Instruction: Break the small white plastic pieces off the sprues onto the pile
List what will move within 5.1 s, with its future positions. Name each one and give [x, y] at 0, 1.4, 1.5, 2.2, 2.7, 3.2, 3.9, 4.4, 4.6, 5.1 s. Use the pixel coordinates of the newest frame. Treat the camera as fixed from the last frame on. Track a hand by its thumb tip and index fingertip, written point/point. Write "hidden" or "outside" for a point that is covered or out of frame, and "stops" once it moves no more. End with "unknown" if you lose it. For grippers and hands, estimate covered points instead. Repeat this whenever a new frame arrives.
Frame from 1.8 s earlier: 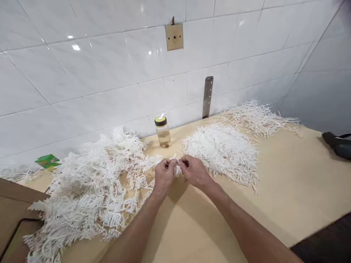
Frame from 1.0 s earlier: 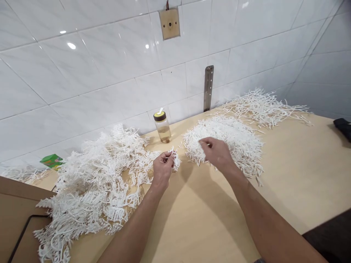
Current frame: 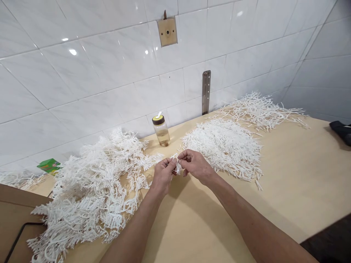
left hand: [178, 158]/[177, 166] [175, 158]/[173, 163] [177, 159]/[174, 163] [175, 161]/[175, 164] [176, 165]/[175, 171] [174, 159]/[174, 165] [174, 160]/[173, 165] [173, 155]/[173, 160] [174, 156]/[173, 160] [174, 159]/[176, 161]
right hand: [176, 162]/[179, 160] [178, 163]/[177, 162] [179, 162]/[178, 162] [181, 163]/[180, 165] [184, 161]/[182, 164] [190, 150]/[191, 154] [180, 164]/[182, 170] [207, 143]/[208, 140] [183, 156]/[182, 155] [174, 160]/[178, 166]

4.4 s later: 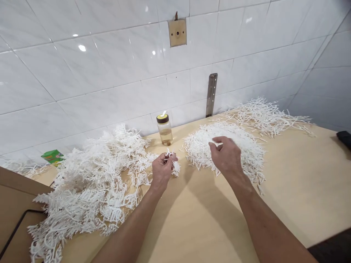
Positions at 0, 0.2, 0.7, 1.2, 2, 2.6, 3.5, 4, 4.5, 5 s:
left hand: [176, 154]/[175, 158] [176, 155]/[176, 159] [177, 158]/[178, 160] [179, 159]/[180, 163] [175, 156]/[173, 165] [174, 153]/[173, 159] [179, 159]/[177, 159] [182, 159]/[180, 164] [181, 164]/[176, 169] [182, 167]/[179, 172]
right hand: [211, 144]/[211, 142] [186, 155]/[185, 155] [176, 159]/[180, 165] [180, 162]/[181, 159] [205, 142]/[207, 143] [182, 160]/[182, 162] [182, 157]/[182, 157] [184, 158]/[184, 162] [185, 159]/[185, 163] [202, 151]/[200, 153]

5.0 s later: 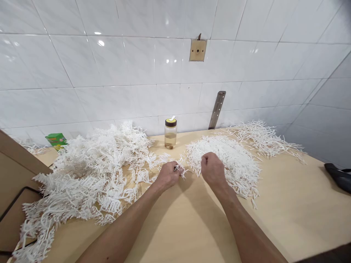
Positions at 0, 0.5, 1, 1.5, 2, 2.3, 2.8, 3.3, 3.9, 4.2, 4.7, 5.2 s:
white plastic sprue with small branches: [180, 169] [180, 166] [181, 166] [178, 164] [180, 164] [179, 164] [181, 165] [182, 167] [180, 164] stops
left hand: [183, 170]/[180, 174] [182, 166]/[181, 170] [181, 167]/[180, 170] [178, 165]/[179, 168] [182, 161]/[180, 166] [180, 160]/[178, 165] [178, 165]/[178, 169] [177, 167]/[180, 169] [180, 163]/[178, 169] [179, 165]/[179, 169] [178, 161]/[178, 165] [179, 163]/[179, 167]
right hand: [204, 158]/[202, 161] [183, 166]/[182, 168] [188, 169]/[187, 169] [210, 154]/[212, 155] [184, 162]/[186, 167] [186, 165]/[185, 167] [184, 161]/[184, 165] [186, 167]/[186, 171] [189, 163]/[187, 168] [185, 168]/[184, 172] [199, 161]/[199, 163] [183, 165]/[182, 169]

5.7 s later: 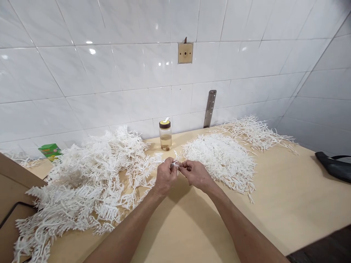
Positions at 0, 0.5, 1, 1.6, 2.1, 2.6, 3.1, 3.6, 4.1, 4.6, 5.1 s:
left hand: [176, 165]/[176, 169] [180, 166]/[178, 169] [177, 161]/[175, 163] [177, 162]/[175, 165] [181, 163]/[178, 164] [186, 173]/[184, 167] [176, 162]/[177, 160] [178, 167]/[178, 171] [176, 157]/[173, 162] [180, 159]/[175, 161] [182, 162]/[177, 166]
right hand: [179, 167]/[178, 172] [182, 172]/[183, 175] [201, 158]/[201, 160] [180, 168]/[181, 175] [199, 157]/[200, 161] [180, 164]/[181, 165] [184, 162]/[188, 168] [181, 165]/[183, 167] [181, 168]/[181, 168] [184, 161]/[184, 165] [180, 167]/[184, 173]

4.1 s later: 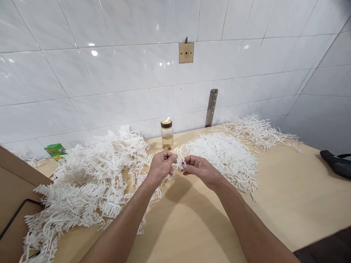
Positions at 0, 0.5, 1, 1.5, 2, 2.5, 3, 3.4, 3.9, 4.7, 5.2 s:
left hand: [177, 155]/[175, 160] [182, 158]/[176, 159] [183, 161]/[179, 164] [179, 159]/[177, 161] [181, 163]/[179, 168] [182, 165]/[178, 170] [180, 160]/[180, 163] [180, 160]/[180, 162] [179, 159]/[179, 161] [177, 160]/[176, 166] [180, 157]/[177, 164]
right hand: [183, 166]/[182, 166] [185, 159]/[186, 164] [181, 166]/[185, 172] [184, 160]/[184, 165] [186, 161]/[185, 163] [191, 160]/[189, 164] [186, 159]/[184, 162] [183, 159]/[184, 163] [183, 159]/[184, 164] [197, 159]/[195, 161] [195, 156]/[192, 156]

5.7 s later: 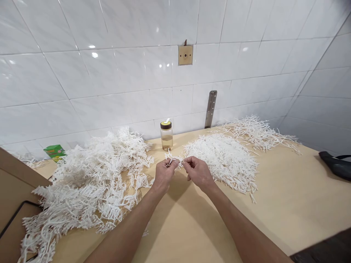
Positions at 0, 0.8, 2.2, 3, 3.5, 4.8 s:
right hand: [183, 163]/[184, 165] [191, 157]/[190, 161] [180, 166]/[182, 171] [182, 168]/[183, 170] [198, 156]/[197, 155] [209, 156]/[208, 156]

